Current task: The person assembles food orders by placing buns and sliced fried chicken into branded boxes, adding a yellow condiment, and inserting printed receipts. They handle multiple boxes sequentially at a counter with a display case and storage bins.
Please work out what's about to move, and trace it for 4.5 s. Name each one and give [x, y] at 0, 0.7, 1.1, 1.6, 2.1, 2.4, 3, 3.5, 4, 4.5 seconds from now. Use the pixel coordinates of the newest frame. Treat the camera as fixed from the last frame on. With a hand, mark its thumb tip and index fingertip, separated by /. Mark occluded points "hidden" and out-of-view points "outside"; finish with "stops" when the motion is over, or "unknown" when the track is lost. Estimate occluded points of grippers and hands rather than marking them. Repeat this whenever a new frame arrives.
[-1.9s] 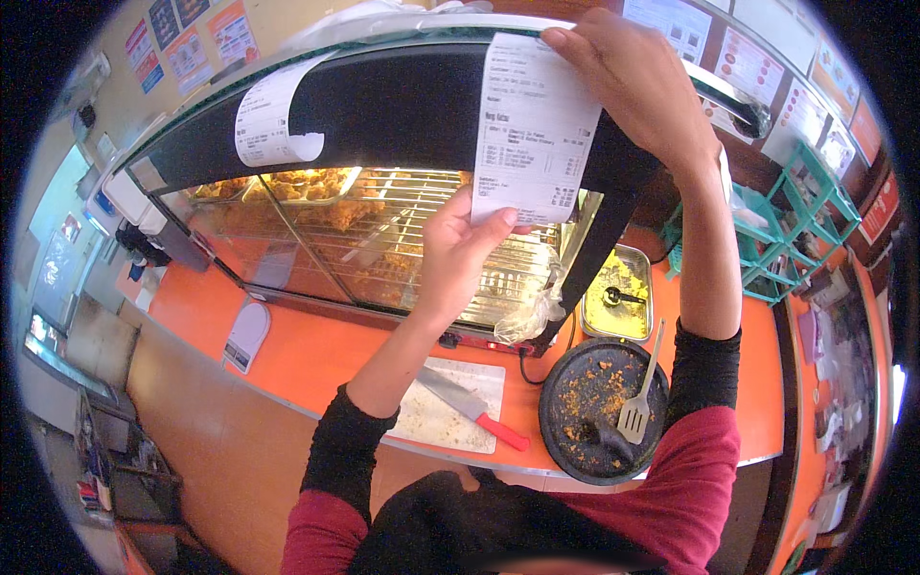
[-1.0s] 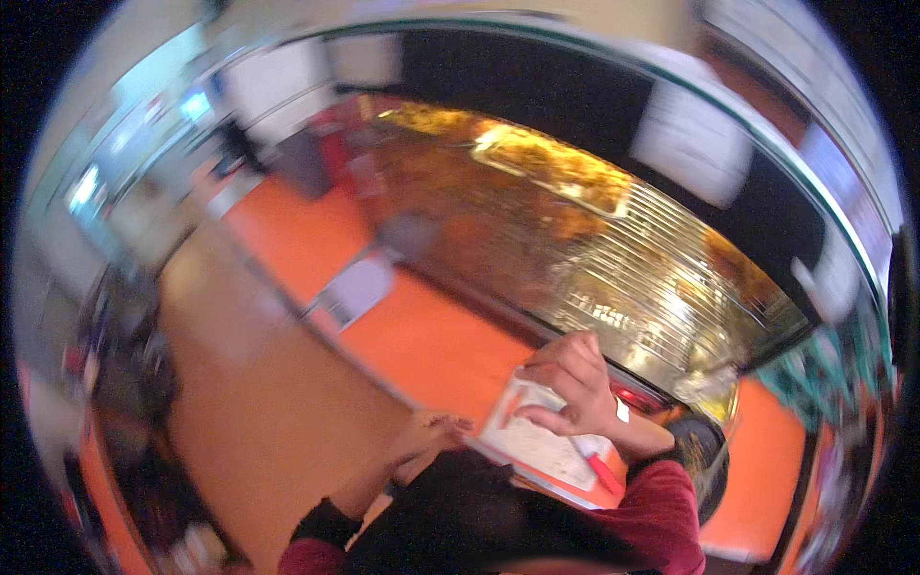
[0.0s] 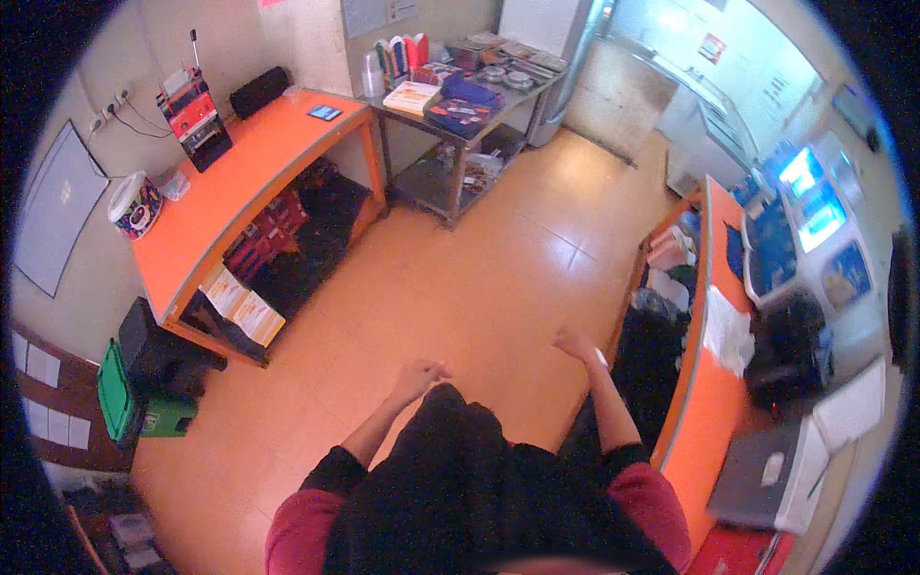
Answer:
navy Mang Katsu takeaway box: [460, 114] [460, 114] [497, 104] [467, 123] [495, 115] [472, 119] [466, 113] [467, 111] [482, 154] [472, 136]
navy Mang Katsu takeaway box: hidden hidden [459, 122] hidden hidden hidden hidden hidden hidden [453, 153]
left hand: [444, 366]/[446, 375] [462, 151]/[456, 144] [452, 123]/[442, 112] [443, 118]/[444, 115] [449, 119]/[449, 116] [452, 115]/[453, 111] [447, 116]/[451, 113] [450, 113]/[452, 110] [456, 116]/[458, 114] [442, 115]/[441, 110]
right hand: [550, 341]/[557, 336] [481, 125]/[489, 129] [513, 113]/[512, 116] [482, 130]/[488, 134] [511, 125]/[510, 132] [490, 127]/[493, 131] [482, 122]/[487, 126] [481, 117]/[488, 120] [501, 160]/[499, 164] [488, 142]/[488, 145]

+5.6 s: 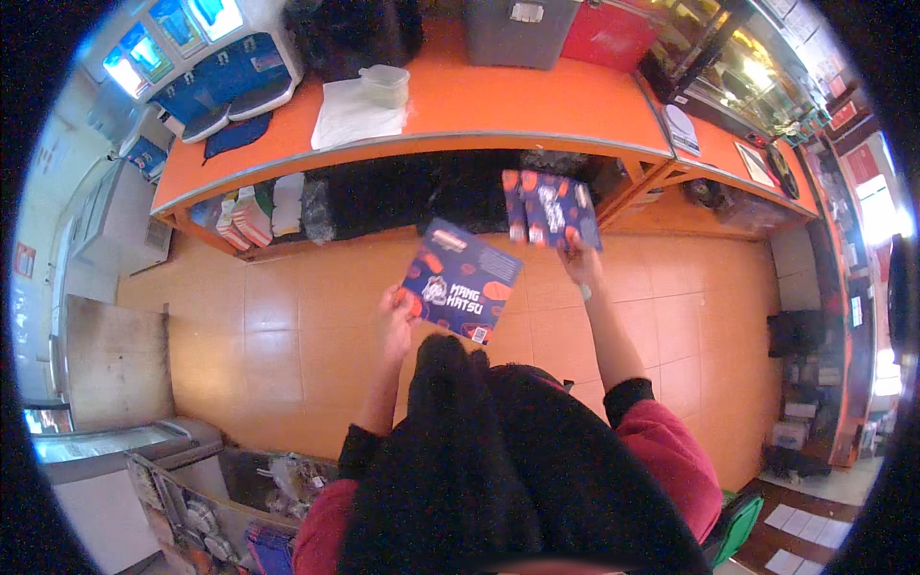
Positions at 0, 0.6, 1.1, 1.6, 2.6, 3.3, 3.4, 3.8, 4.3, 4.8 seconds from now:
navy Mang Katsu takeaway box: [460, 282] [458, 276] [437, 257] [417, 178] [381, 203] [393, 205] [383, 205] [383, 211] [363, 205] [363, 205]
navy Mang Katsu takeaway box: [561, 211] [508, 182] stops
navy Mang Katsu takeaway box: [516, 206] [447, 188] stops
white wrapped bun: hidden hidden hidden hidden hidden [421, 129] [397, 207] [387, 212] [362, 211] [362, 211]
white wrapped bun: hidden hidden hidden hidden hidden hidden hidden hidden [432, 54] [522, 65]
left hand: [407, 295]/[401, 285] [397, 257]/[399, 249] [369, 213]/[374, 206] [405, 212]/[385, 187] [355, 232]/[352, 226] [369, 228]/[361, 222] [366, 227]/[358, 219] [364, 233]/[358, 225] [344, 229]/[333, 223] [477, 235]/[459, 200]
right hand: [576, 233]/[574, 229] [488, 258]/[463, 236] [479, 259]/[445, 231] [444, 231]/[431, 224] [392, 37]/[394, 30] [434, 123]/[376, 130] [413, 203]/[383, 188] [377, 223]/[396, 204] [446, 67]/[414, 51] [517, 100]/[494, 51]

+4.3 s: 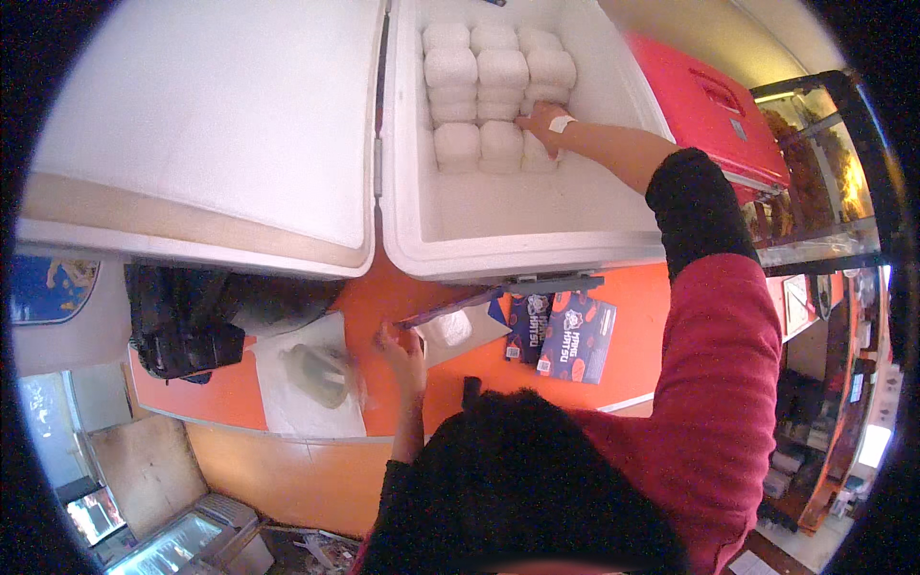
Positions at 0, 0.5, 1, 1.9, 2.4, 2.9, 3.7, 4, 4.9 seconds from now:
navy Mang Katsu takeaway box: [578, 339] [578, 339] [580, 383] [564, 396] [552, 388] [493, 401] [461, 364] [455, 364] [459, 378]
navy Mang Katsu takeaway box: [528, 328] [528, 328] [528, 328] [528, 328] [528, 328] [528, 328] [528, 328] [536, 327] [561, 432]
white wrapped bun: [543, 132] [703, 285] [629, 375] stops
left hand: [409, 332]/[397, 323] [550, 361]/[542, 324] [523, 391]/[550, 382] [529, 432]/[527, 424] [506, 397]/[524, 370] [456, 399]/[435, 375] [432, 379]/[417, 359] [420, 374]/[402, 355] [534, 415]/[540, 402]
right hand: [555, 152]/[518, 119] [677, 315]/[673, 236] [624, 337]/[635, 311] [588, 357]/[583, 348] [596, 356]/[602, 363] [541, 404]/[549, 398] [455, 390]/[471, 363] [555, 329]/[567, 328] [580, 376]/[593, 348]

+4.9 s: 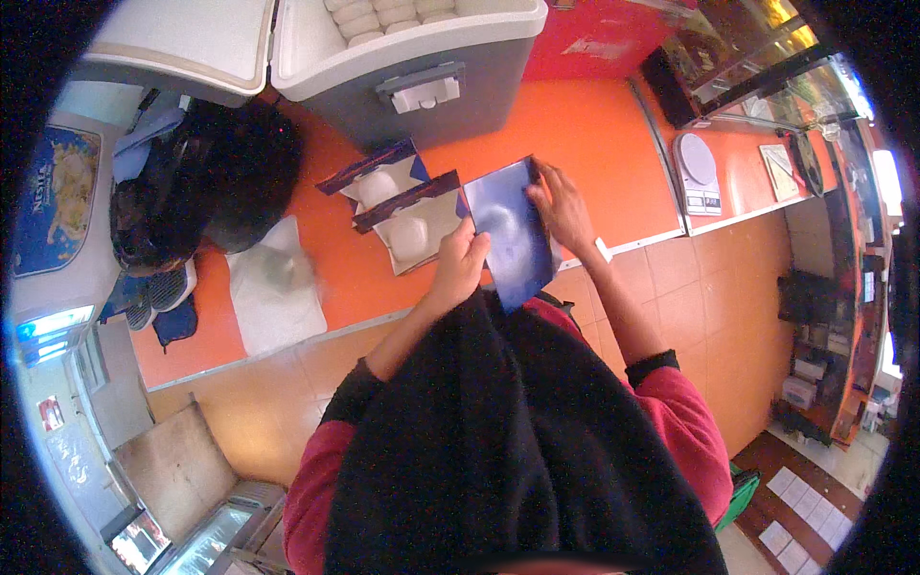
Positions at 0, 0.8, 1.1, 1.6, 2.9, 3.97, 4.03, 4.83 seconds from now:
navy Mang Katsu takeaway box: [377, 178] [377, 178] [377, 178] [377, 178] [377, 178] [363, 177] [369, 171] [763, 148]
navy Mang Katsu takeaway box: [417, 226] [417, 226] [417, 226] [417, 226] [417, 226] [411, 221] [413, 224] [756, 207]
navy Mang Katsu takeaway box: [510, 233] [461, 185] [398, 177] [416, 276] [468, 276] [615, 327] [620, 329] [778, 312]
white wrapped bun: [377, 187] [377, 187] [377, 187] [377, 187] [377, 187] hidden hidden [757, 160]
white wrapped bun: [407, 237] [407, 237] [407, 237] [407, 237] [407, 237] [403, 235] [403, 237] [758, 208]
white wrapped bun: hidden hidden hidden [417, 46] [484, 286] [570, 328] [574, 325] [746, 299]
left hand: [482, 231]/[488, 218] [442, 204]/[407, 149] [450, 242]/[409, 192] [392, 321]/[383, 305] [437, 283]/[433, 256] [384, 219]/[383, 218] [380, 219]/[376, 216] [740, 174]/[742, 165]
right hand: [527, 189]/[534, 160] [489, 193]/[477, 164] [433, 232]/[420, 213] [429, 64]/[398, 41] [508, 262]/[511, 250] [654, 341]/[653, 332] [657, 347]/[654, 341] [772, 336]/[768, 336]

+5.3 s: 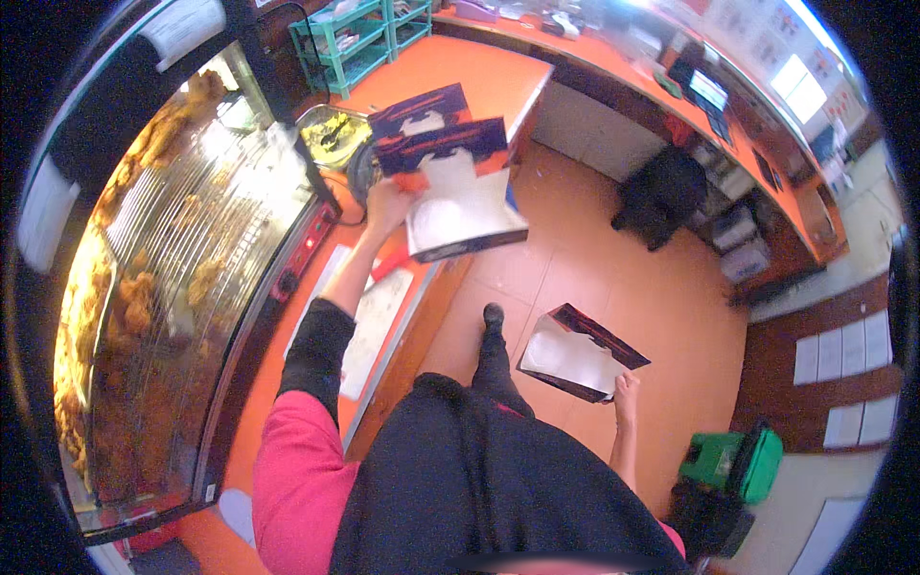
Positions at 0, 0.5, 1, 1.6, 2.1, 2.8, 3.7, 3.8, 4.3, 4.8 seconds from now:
navy Mang Katsu takeaway box: [421, 118] [405, 80] [394, 89] stops
navy Mang Katsu takeaway box: [457, 194] [455, 96] [429, 99] [430, 110] [426, 98] stops
navy Mang Katsu takeaway box: [578, 355] [564, 138] [493, 89] [487, 81] stops
white wrapped bun: [316, 221] [410, 81] [395, 91] hidden hidden hidden hidden hidden hidden hidden
white wrapped bun: [436, 221] [450, 109] [431, 102] hidden hidden hidden hidden hidden hidden hidden
white wrapped bun: [546, 351] [542, 154] [493, 108] hidden hidden hidden hidden hidden hidden [487, 87]
left hand: [419, 192]/[411, 185] [430, 111]/[418, 114] [405, 114]/[394, 107] [361, 203]/[348, 200] [291, 176]/[282, 187] [268, 228]/[263, 227] [270, 276]/[276, 264] [267, 287]/[279, 278] [290, 293]/[266, 293] [314, 305]/[286, 306]
right hand: [618, 375]/[607, 373] [600, 148]/[600, 153] [526, 95]/[528, 94] [424, 117]/[430, 111] [320, 172]/[319, 162] [265, 206]/[259, 199] [310, 317]/[309, 308] [313, 317]/[311, 310] [359, 363]/[356, 355] [488, 94]/[487, 89]

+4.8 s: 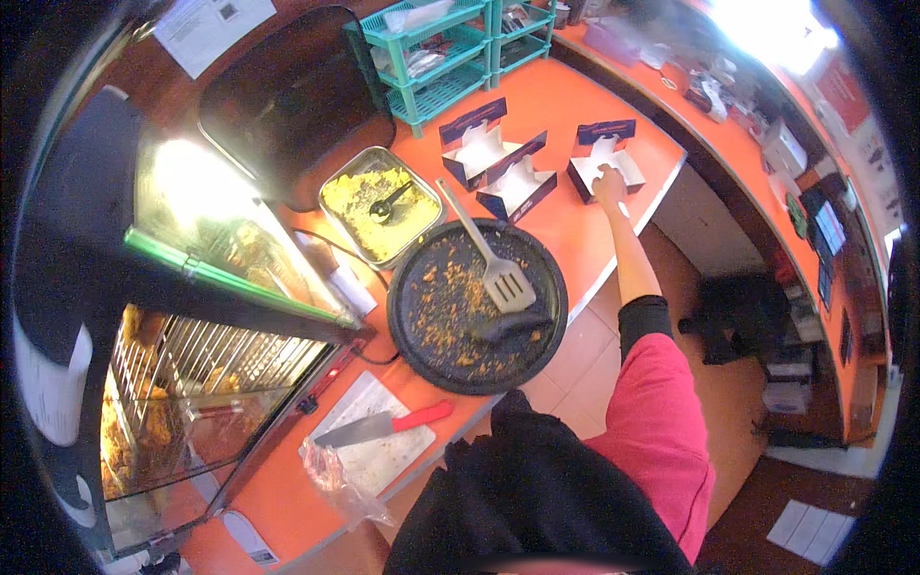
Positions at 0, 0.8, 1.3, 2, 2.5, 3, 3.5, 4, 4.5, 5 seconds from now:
white wrapped bun: [598, 174] [608, 164] [287, 555] [151, 566] [129, 497] [147, 492] [143, 504] stops
red cooler lid: hidden hidden [119, 492] [119, 492] [119, 492] [119, 492] [119, 492] [121, 477] [94, 420] [104, 413]
left hand: [331, 454]/[304, 440] [351, 504]/[325, 499] outside outside outside [136, 573]/[132, 573] unknown
right hand: [596, 179]/[597, 169] [615, 168]/[603, 159] [264, 553]/[267, 551] [140, 564]/[143, 565] [136, 507]/[124, 494] [155, 500]/[142, 494] [114, 510]/[104, 501] [134, 502]/[122, 497] [67, 437]/[59, 432] [160, 463]/[149, 451]

